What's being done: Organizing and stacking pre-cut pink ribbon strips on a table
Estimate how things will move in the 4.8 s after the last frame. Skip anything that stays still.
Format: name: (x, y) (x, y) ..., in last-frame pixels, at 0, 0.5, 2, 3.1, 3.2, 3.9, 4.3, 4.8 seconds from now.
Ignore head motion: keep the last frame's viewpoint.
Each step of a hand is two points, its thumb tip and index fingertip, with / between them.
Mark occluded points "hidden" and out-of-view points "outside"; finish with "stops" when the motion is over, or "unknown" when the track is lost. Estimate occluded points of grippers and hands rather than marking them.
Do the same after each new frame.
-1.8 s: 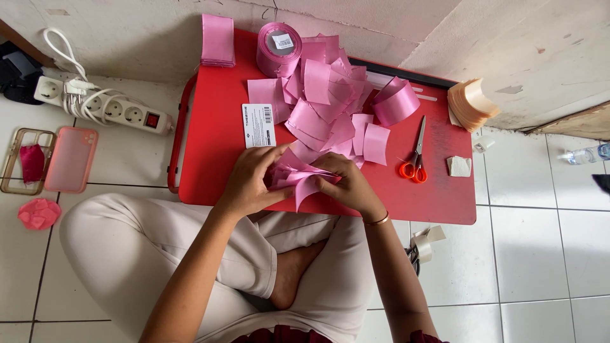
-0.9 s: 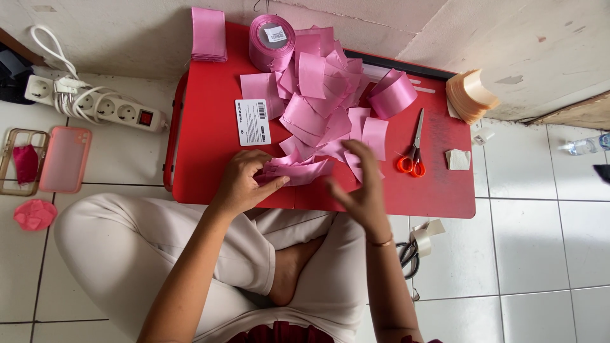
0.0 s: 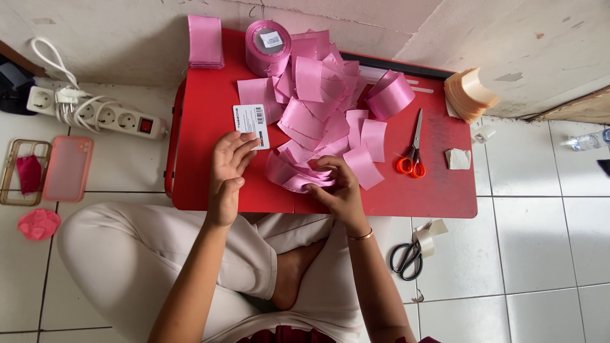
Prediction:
left hand: (245, 179)/(239, 132) (266, 169)/(282, 154) (284, 163)/(291, 143) (284, 181)/(286, 143) (282, 180)/(287, 144) (280, 177)/(290, 151) (283, 180)/(290, 156) (284, 180)/(290, 155)
right hand: (302, 186)/(315, 163) (309, 185)/(318, 165) (309, 187)/(324, 150) (321, 181)/(337, 151) (328, 177)/(345, 151) (303, 193)/(320, 175) (293, 197)/(306, 171) (308, 181)/(304, 171)

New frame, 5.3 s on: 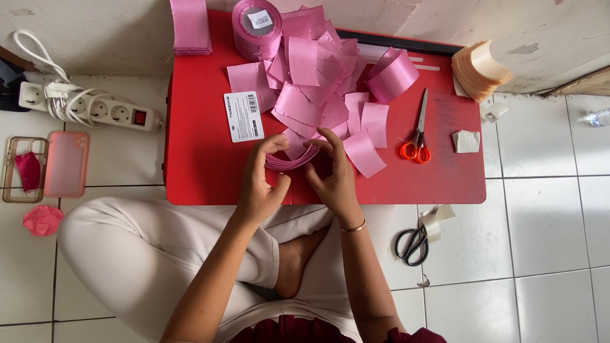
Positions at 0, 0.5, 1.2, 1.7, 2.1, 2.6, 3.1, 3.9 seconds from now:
left hand: (282, 175)/(285, 137) (276, 172)/(281, 137) (279, 175)/(278, 132) (285, 172)/(276, 129) (291, 171)/(276, 129) (285, 168)/(279, 127) (284, 168)/(279, 129) (284, 166)/(298, 164)
right hand: (309, 169)/(320, 127) (304, 169)/(322, 124) (307, 173)/(324, 125) (305, 172)/(322, 127) (305, 168)/(304, 143) (301, 167)/(298, 137) (302, 165)/(303, 132) (298, 159)/(298, 174)

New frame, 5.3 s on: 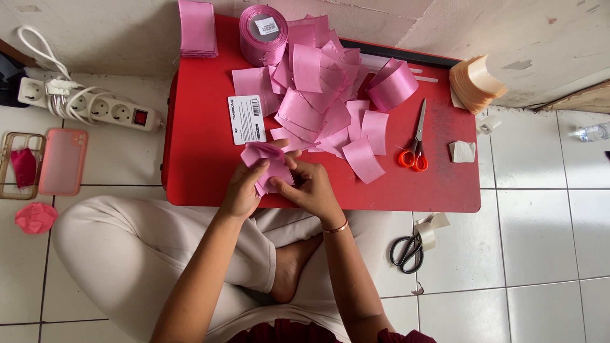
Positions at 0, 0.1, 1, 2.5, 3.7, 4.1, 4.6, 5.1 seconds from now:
bunch of pink ribbon strips: (268, 166) (268, 166) (263, 154) (282, 167) (278, 173) (278, 174) (283, 178) (265, 137)
left hand: (267, 158)/(283, 138) (266, 155)/(282, 138) (268, 149)/(268, 139) (278, 157)/(292, 149) (275, 169)/(289, 159) (281, 169)/(296, 150) (279, 167)/(287, 142) (246, 127)/(248, 123)
right hand: (269, 182)/(290, 189) (268, 182)/(285, 186) (260, 187)/(292, 159) (294, 167)/(292, 141) (291, 172)/(287, 142) (291, 161)/(302, 151) (294, 165)/(299, 166) (309, 154)/(323, 142)

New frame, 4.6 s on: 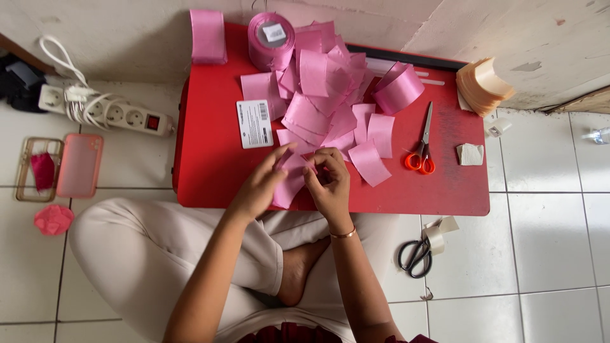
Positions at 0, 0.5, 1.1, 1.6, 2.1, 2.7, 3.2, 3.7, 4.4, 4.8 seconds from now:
bunch of pink ribbon strips: (290, 179) (272, 140) (199, 21) (202, 29) (210, 23) (212, 17) (210, 26) stops
bunch of pink ribbon strips: (370, 164) (370, 164) (370, 164) (370, 164) (370, 164) (370, 164) (370, 164) (371, 163) (395, 152) (391, 151)
left hand: (286, 168)/(295, 145) (255, 130)/(257, 126) (181, 21)/(175, 20) (183, 34)/(180, 29) (231, 37)/(181, 16) (230, 32)/(182, 20) (273, 156)/(271, 131) (277, 157)/(278, 141) (280, 157)/(283, 146) (278, 158)/(281, 148)
right hand: (302, 167)/(306, 168) (317, 156)/(330, 145) (320, 152)/(335, 141) (319, 152)/(332, 143) (318, 153)/(331, 145) (316, 156)/(327, 145) (334, 170)/(340, 170) (359, 162)/(376, 161) (398, 159)/(402, 152) (396, 157)/(404, 145)

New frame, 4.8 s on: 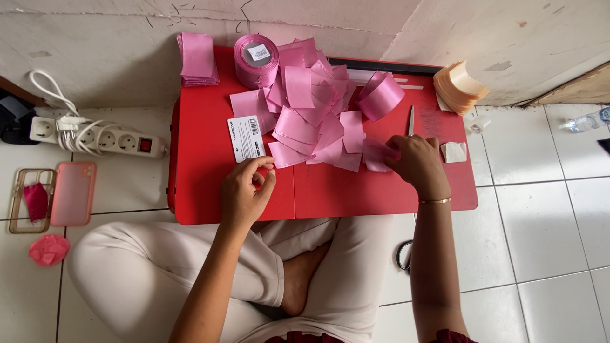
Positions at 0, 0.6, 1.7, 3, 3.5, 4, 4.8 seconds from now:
bunch of pink ribbon strips: (379, 156) (294, 138) (306, 131) (288, 137) (278, 138) (286, 134) (279, 184)
left hand: (272, 173)/(274, 163) (270, 172)/(272, 163) (269, 168)/(266, 149) (267, 134)/(266, 127) (285, 137)/(274, 119) (269, 133)/(261, 121) (273, 180)/(281, 167)
right hand: (384, 161)/(390, 150) (295, 142)/(302, 123) (311, 128)/(315, 122) (325, 119)/(321, 100) (275, 155)/(278, 125) (293, 145)/(300, 113) (294, 181)/(291, 174)

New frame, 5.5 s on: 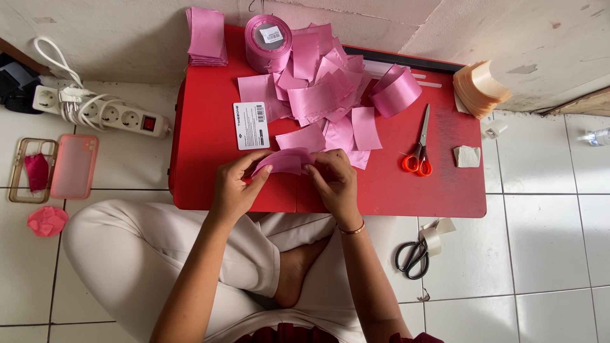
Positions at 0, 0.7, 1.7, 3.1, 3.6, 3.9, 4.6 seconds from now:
bunch of pink ribbon strips: (284, 163) (283, 188) (288, 189) (278, 181) (274, 169) (282, 173) (281, 177)
left hand: (271, 167)/(272, 155) (275, 172)/(282, 159) (280, 186)/(290, 172) (271, 183)/(285, 166) (275, 172)/(279, 162) (278, 173)/(283, 166) (274, 171)/(283, 156)
right hand: (304, 167)/(308, 157) (295, 174)/(308, 134) (297, 185)/(304, 179) (294, 173)/(293, 167) (290, 173)/(293, 167) (288, 178)/(296, 173) (289, 178)/(299, 149)

